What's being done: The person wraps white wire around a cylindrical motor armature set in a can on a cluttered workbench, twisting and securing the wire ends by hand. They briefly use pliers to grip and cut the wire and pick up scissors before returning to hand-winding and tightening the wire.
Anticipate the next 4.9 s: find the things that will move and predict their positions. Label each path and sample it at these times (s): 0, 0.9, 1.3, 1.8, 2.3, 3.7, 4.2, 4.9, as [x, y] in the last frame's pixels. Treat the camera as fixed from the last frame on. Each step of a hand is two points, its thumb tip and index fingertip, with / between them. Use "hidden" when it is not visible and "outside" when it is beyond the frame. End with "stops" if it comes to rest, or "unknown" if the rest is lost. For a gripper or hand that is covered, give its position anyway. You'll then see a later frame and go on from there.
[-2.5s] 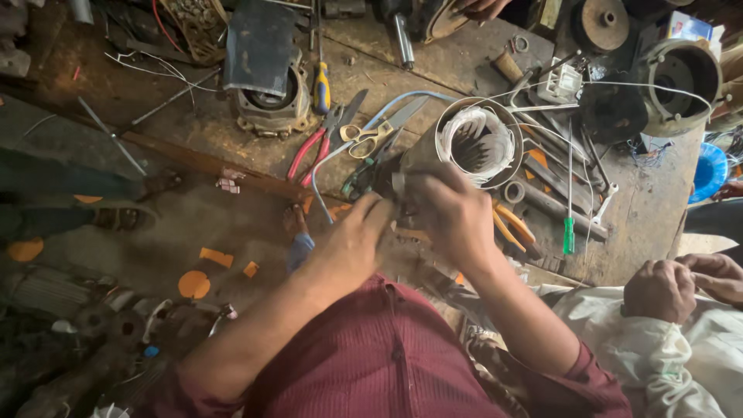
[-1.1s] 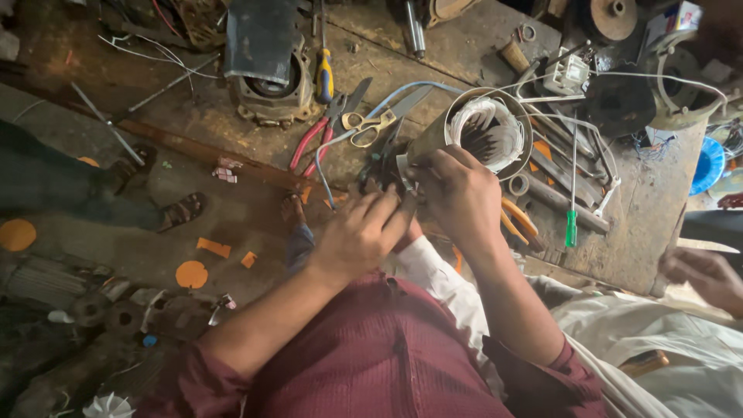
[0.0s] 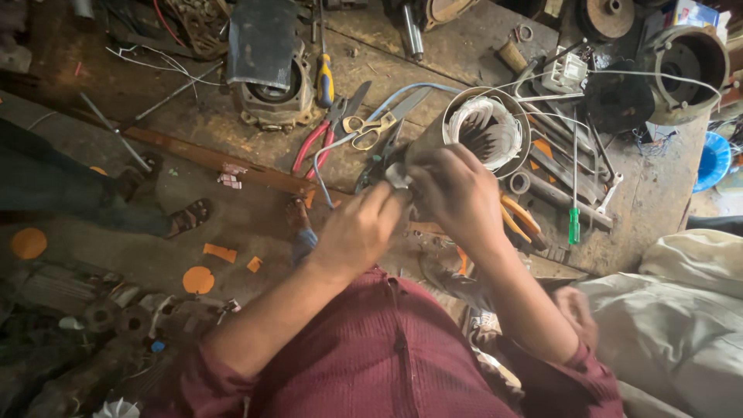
roll of black electrical tape: [398, 176] [401, 168] [430, 211] [398, 157] [423, 200] hidden [418, 250] [413, 212]
white lead wires with taped splice: hidden hidden [447, 180] [426, 193] [408, 205] [429, 194] [428, 190] [426, 187]
left hand: [401, 217]/[402, 191] [397, 214]/[402, 189] [407, 214]/[405, 200] [383, 221]/[390, 197] [408, 215]/[411, 205] [414, 211]/[410, 205] [411, 204]/[404, 197] [401, 204]/[402, 197]
right hand: [420, 177]/[419, 166] [422, 173]/[418, 156] [423, 216]/[415, 201] [402, 167]/[412, 156] [426, 195]/[424, 180] [411, 239]/[416, 236] [430, 265]/[422, 263] [417, 214]/[417, 207]

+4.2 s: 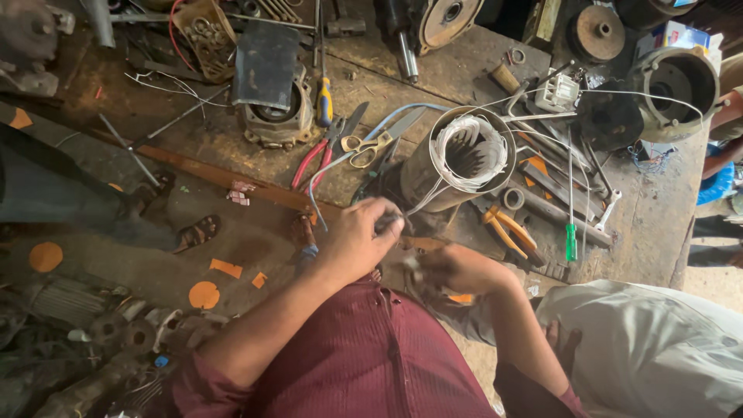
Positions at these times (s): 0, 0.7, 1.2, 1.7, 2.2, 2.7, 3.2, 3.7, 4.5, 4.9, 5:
roll of black electrical tape: [413, 266] [406, 228] [399, 192] hidden hidden hidden hidden hidden hidden hidden hidden
white lead wires with taped splice: [418, 206] [416, 203] [406, 205] [397, 208] [397, 210] [398, 212] hidden hidden [411, 206] stops
left hand: [402, 218]/[395, 212] [391, 218]/[393, 212] [383, 223]/[386, 203] [386, 222]/[387, 206] [393, 223]/[390, 206] [392, 229]/[390, 208] [392, 222]/[392, 207] [399, 235]/[394, 207] [396, 216]/[400, 210] [395, 222]/[394, 205] [400, 222]/[398, 202]
right hand: [425, 280]/[417, 278] [407, 228]/[404, 222] [401, 195]/[403, 185] [409, 215]/[407, 204] [406, 196]/[408, 187] [408, 212]/[407, 203] [410, 198]/[409, 184] [406, 198]/[408, 187] [416, 225]/[410, 212] [411, 196]/[406, 183] [411, 194]/[407, 184]

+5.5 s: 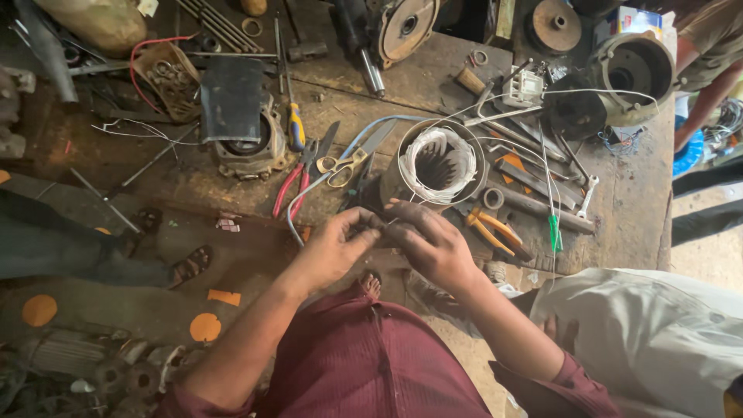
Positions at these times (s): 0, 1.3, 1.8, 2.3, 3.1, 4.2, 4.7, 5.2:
roll of black electrical tape: hidden hidden hidden hidden hidden [393, 261] [382, 251] [375, 252]
white lead wires with taped splice: [391, 221] [385, 223] [391, 221] [397, 218] [395, 214] [383, 228] [379, 230] [376, 228]
left hand: [381, 233]/[383, 229] [376, 229]/[386, 228] [375, 240]/[370, 220] [384, 232]/[380, 228] [387, 218]/[376, 224] [358, 258]/[351, 245] [346, 259]/[345, 232] [345, 251]/[345, 243]
right hand: [398, 243]/[390, 228] [390, 234]/[389, 224] [393, 223]/[385, 204] [395, 244]/[398, 234] [426, 301]/[430, 312] [397, 273]/[391, 271] [369, 261]/[379, 257] [364, 268]/[369, 262]

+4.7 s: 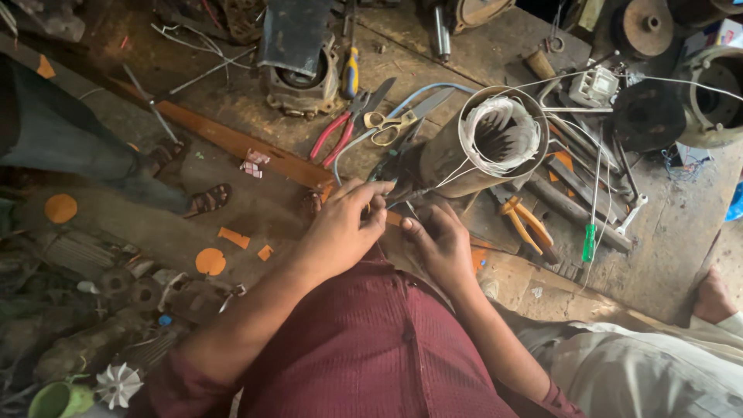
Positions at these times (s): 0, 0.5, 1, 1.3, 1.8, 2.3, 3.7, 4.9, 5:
roll of black electrical tape: [419, 216] [413, 214] [399, 185] [414, 209] [422, 213] [415, 186] [428, 205] [437, 203] [434, 210]
white lead wires with taped splice: [426, 190] [420, 189] [457, 171] [444, 186] [437, 183] [454, 171] [444, 185] [445, 173] [445, 178]
left hand: [385, 213]/[391, 184] [386, 205]/[387, 197] [396, 212]/[383, 199] [390, 203]/[384, 196] [401, 188]/[386, 191] [396, 199]/[398, 182] [416, 183]/[404, 180] [424, 182]/[406, 176] [429, 180]/[409, 176]
right hand: [404, 223]/[413, 222] [399, 227]/[404, 223] [406, 195]/[420, 172] [419, 217]/[434, 178] [413, 216]/[425, 199] [427, 209]/[441, 183] [435, 211]/[444, 196] [454, 202]/[461, 188] [438, 207]/[447, 194]

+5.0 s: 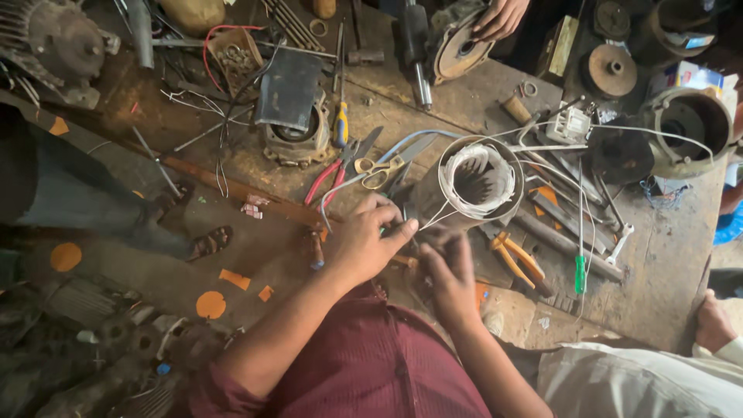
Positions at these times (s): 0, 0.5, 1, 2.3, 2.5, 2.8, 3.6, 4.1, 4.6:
roll of black electrical tape: [423, 252] [426, 215] [422, 246] [426, 242] [431, 244] [438, 278] [405, 269] [406, 273] [398, 260]
white lead wires with taped splice: [427, 224] [412, 223] [430, 221] [439, 222] [440, 221] [443, 212] [422, 230] [428, 235] [427, 236]
left hand: [414, 224]/[397, 221] [412, 231]/[406, 221] [409, 229]/[402, 224] [420, 216]/[419, 206] [423, 220]/[424, 213] [431, 217]/[423, 212] [376, 260]/[380, 252] [388, 269]/[385, 259] [379, 249]/[386, 228]
right hand: [426, 249]/[434, 236] [446, 227]/[450, 213] [434, 238]/[443, 226] [433, 230]/[419, 218] [439, 232]/[420, 227] [447, 287]/[434, 266] [411, 280]/[404, 271] [394, 297]/[403, 277] [397, 276]/[404, 271]

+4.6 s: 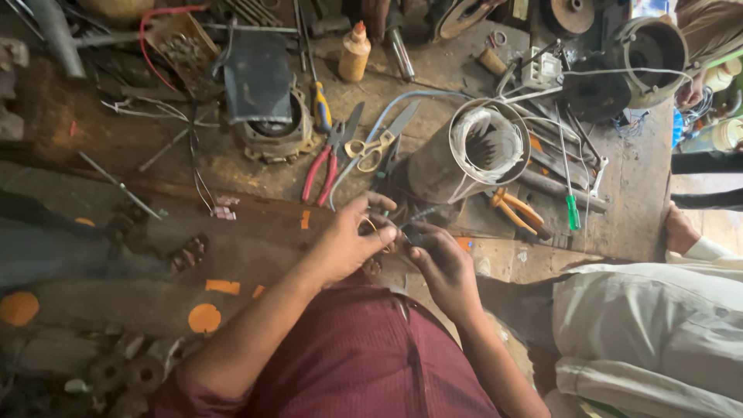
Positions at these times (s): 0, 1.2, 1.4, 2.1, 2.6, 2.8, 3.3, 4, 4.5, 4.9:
roll of black electrical tape: [409, 237] [423, 237] [417, 207] [419, 208] [420, 229] [419, 209] [406, 194] [401, 187] [417, 215] [434, 219]
white lead wires with taped splice: [437, 208] [463, 202] [466, 190] [464, 194] [447, 202] [451, 191] [440, 190] stops
left hand: [392, 231]/[392, 208] [400, 226]/[398, 216] [404, 227]/[396, 214] [411, 227]/[404, 212] [406, 220]/[395, 217] [402, 225]/[398, 212] [403, 202]/[388, 207] [416, 200]/[395, 196] [413, 202]/[394, 202] [419, 201]/[397, 200]
right hand: [412, 252]/[416, 246] [432, 235]/[449, 203] [440, 219]/[447, 194] [434, 226]/[445, 206] [423, 236]/[434, 224] [438, 226]/[446, 209] [412, 225]/[417, 212] [419, 226]/[421, 204] [430, 216]/[434, 201] [442, 210]/[447, 193]

